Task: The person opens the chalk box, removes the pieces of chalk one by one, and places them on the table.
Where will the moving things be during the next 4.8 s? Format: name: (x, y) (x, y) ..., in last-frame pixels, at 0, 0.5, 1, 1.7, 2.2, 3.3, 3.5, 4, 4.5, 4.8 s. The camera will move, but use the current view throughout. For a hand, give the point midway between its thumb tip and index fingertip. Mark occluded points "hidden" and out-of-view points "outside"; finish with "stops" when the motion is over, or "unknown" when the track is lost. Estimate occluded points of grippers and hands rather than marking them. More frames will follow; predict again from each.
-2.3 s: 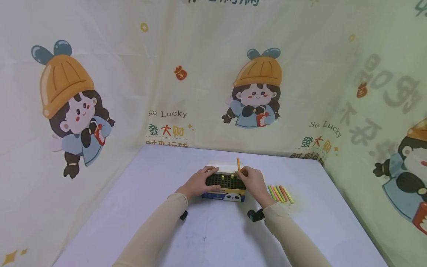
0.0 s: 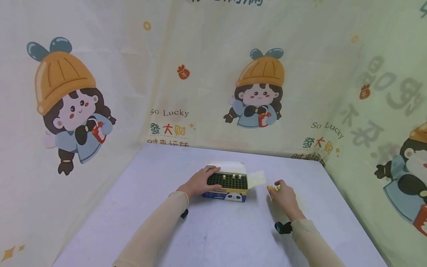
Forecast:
yellow chalk stick: (224, 177) (224, 177) (224, 177) (224, 177) (226, 174) (234, 164) (240, 163) (261, 165) (270, 169) (271, 173)
right hand: (275, 190) (261, 163) (228, 172) (222, 177) (225, 173) (231, 165) (239, 164) (263, 166) (271, 169) (273, 172)

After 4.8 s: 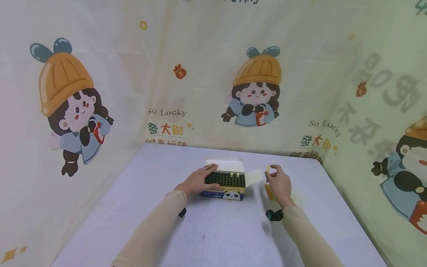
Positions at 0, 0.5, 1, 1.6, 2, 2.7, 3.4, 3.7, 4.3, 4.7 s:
yellow chalk stick: (268, 171) (263, 183) (266, 187) (265, 192) stops
right hand: (270, 171) (267, 188) (270, 194) (268, 175) (258, 161) (230, 175) (231, 174) (233, 169) (232, 175) (234, 173)

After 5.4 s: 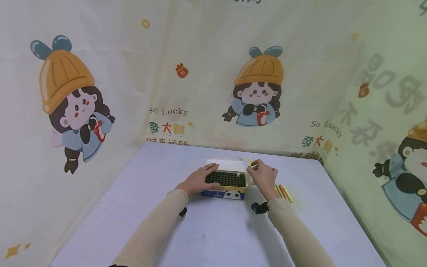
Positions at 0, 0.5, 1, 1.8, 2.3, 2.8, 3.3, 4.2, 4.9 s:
yellow chalk stick: (250, 163) (265, 168) (267, 177) (263, 188) stops
right hand: (252, 168) (267, 172) (269, 181) (265, 196) (267, 195) (269, 169) (242, 169) (238, 175) (240, 168)

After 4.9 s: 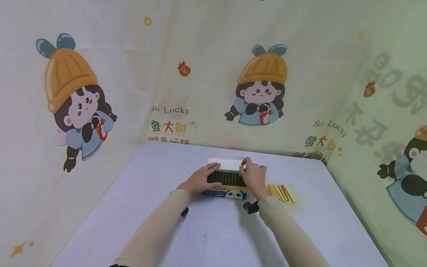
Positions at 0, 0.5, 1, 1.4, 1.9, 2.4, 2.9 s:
pale yellow chalk stick: (242, 170) (240, 170) (248, 164) (253, 163) (264, 169) (265, 183) (262, 188)
right hand: (242, 167) (241, 174) (247, 164) (253, 164) (266, 170) (268, 187) (266, 193)

